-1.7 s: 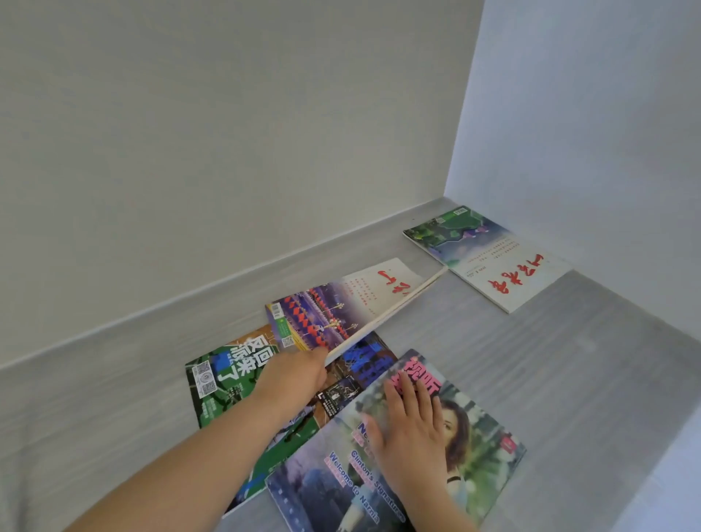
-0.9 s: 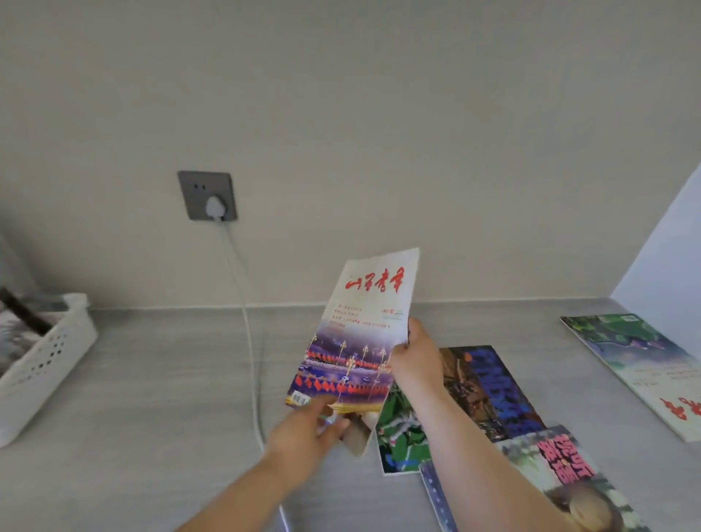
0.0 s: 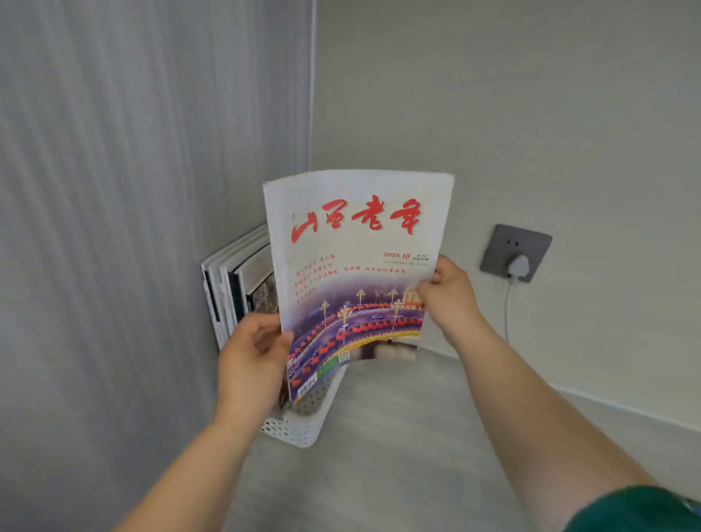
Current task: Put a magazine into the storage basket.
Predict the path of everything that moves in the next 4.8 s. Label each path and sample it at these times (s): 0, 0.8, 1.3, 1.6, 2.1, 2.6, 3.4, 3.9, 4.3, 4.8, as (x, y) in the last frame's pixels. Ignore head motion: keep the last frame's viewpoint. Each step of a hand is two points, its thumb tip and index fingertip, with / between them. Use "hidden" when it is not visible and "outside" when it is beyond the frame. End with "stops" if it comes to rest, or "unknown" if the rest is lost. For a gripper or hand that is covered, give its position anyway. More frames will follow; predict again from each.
white and purple magazine with red title: (353, 274) (294, 309) (278, 303) (277, 304) (279, 259) stops
magazine with woman and pink title: outside outside outside outside outside outside outside outside outside (461, 381)
left hand: (289, 330)/(290, 325) (264, 374)/(257, 379) (266, 365)/(255, 375) (269, 363)/(260, 385) (407, 461)/(396, 492) outside outside outside outside (442, 439)/(456, 435)
right hand: (420, 284)/(406, 260) (325, 293)/(338, 268) (278, 319)/(297, 284) (283, 332)/(298, 296) (459, 414)/(456, 389) outside outside outside outside (571, 422)/(564, 403)

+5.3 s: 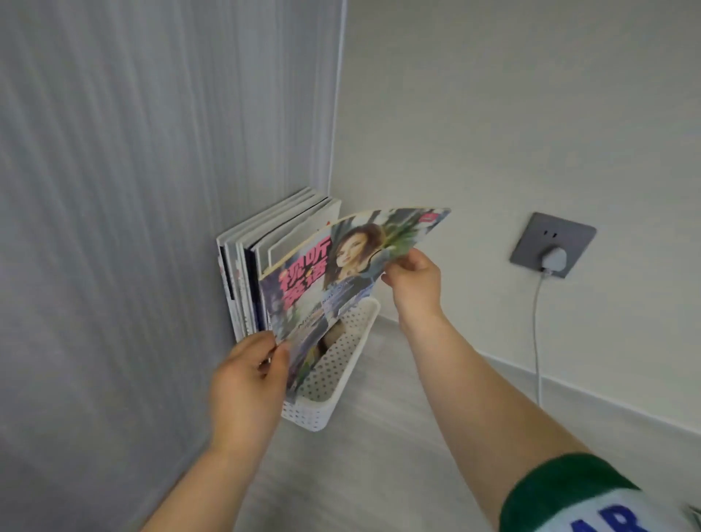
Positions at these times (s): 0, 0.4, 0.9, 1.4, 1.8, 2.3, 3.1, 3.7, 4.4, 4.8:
magazine with woman and pink title: (334, 291) (321, 318) (306, 312) (300, 311) (292, 305) stops
NBA basketball magazine: outside outside outside outside outside outside outside outside outside (514, 383)
left hand: (281, 345)/(277, 373) (275, 368)/(271, 386) (277, 362)/(272, 364) (280, 363)/(277, 367) (376, 415)/(392, 425) outside outside outside (600, 508)/(658, 512) (391, 401)/(402, 374)
right hand: (387, 270)/(375, 253) (350, 299)/(350, 282) (298, 308)/(309, 261) (305, 309)/(308, 272) (428, 373)/(410, 350) outside outside outside outside (567, 388)/(576, 386)

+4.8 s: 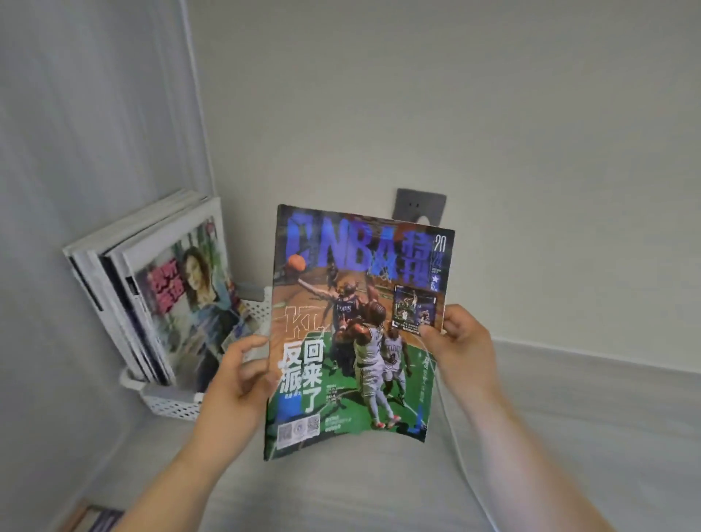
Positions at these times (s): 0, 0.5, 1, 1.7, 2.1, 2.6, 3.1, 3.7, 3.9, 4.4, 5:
NBA basketball magazine: (356, 327) (233, 253) (218, 304) (215, 299) (212, 300) (194, 292) stops
left hand: (274, 372)/(277, 344) (170, 325)/(154, 311) (168, 370)/(154, 371) (174, 344)/(165, 359) (172, 343)/(168, 357) (365, 391)/(370, 401) (700, 511)/(678, 505) outside/(672, 508) outside/(675, 493) outside/(657, 470) outside/(665, 474)
right hand: (417, 326)/(416, 321) (286, 226)/(281, 219) (257, 258)/(249, 244) (203, 299)/(217, 262) (206, 309)/(208, 282) (410, 353)/(395, 343) outside outside outside outside outside

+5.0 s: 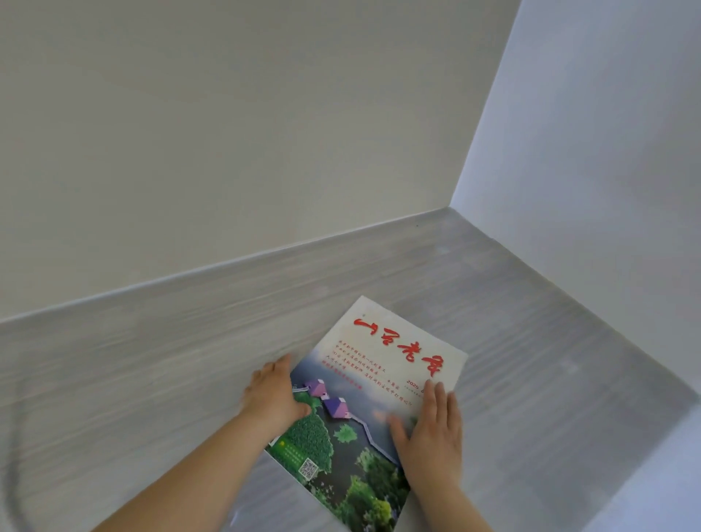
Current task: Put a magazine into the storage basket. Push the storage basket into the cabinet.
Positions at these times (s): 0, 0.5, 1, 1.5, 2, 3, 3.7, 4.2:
white and green magazine with red title: (365, 408) (347, 403) outside hidden hidden hidden hidden hidden
left hand: (311, 402)/(286, 352) (285, 401)/(278, 400) outside unknown
right hand: (395, 404)/(436, 374) (390, 395)/(429, 365) (43, 402)/(5, 380) outside outside outside unknown

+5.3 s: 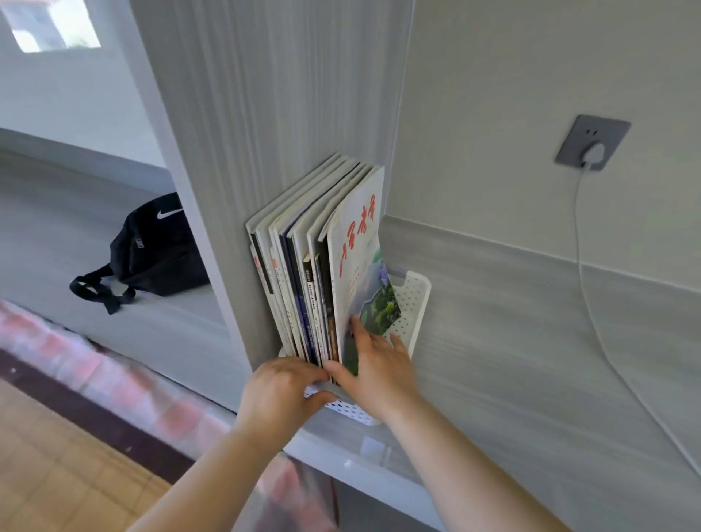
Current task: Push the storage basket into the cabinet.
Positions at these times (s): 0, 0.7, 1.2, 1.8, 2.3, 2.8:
white and green magazine with red title: (359, 272) (350, 291) stops
white perforated storage basket: (367, 351) (359, 370) (358, 377) (354, 380) stops
left hand: (334, 421)/(330, 397) (317, 447)/(312, 421) (317, 427)/(313, 405) (260, 430)/(246, 400) (270, 421)/(282, 382) (276, 422)/(282, 377)
right hand: (322, 357)/(351, 309) (335, 353)/(365, 308) (387, 360)/(398, 315) (391, 366)/(397, 327) stops

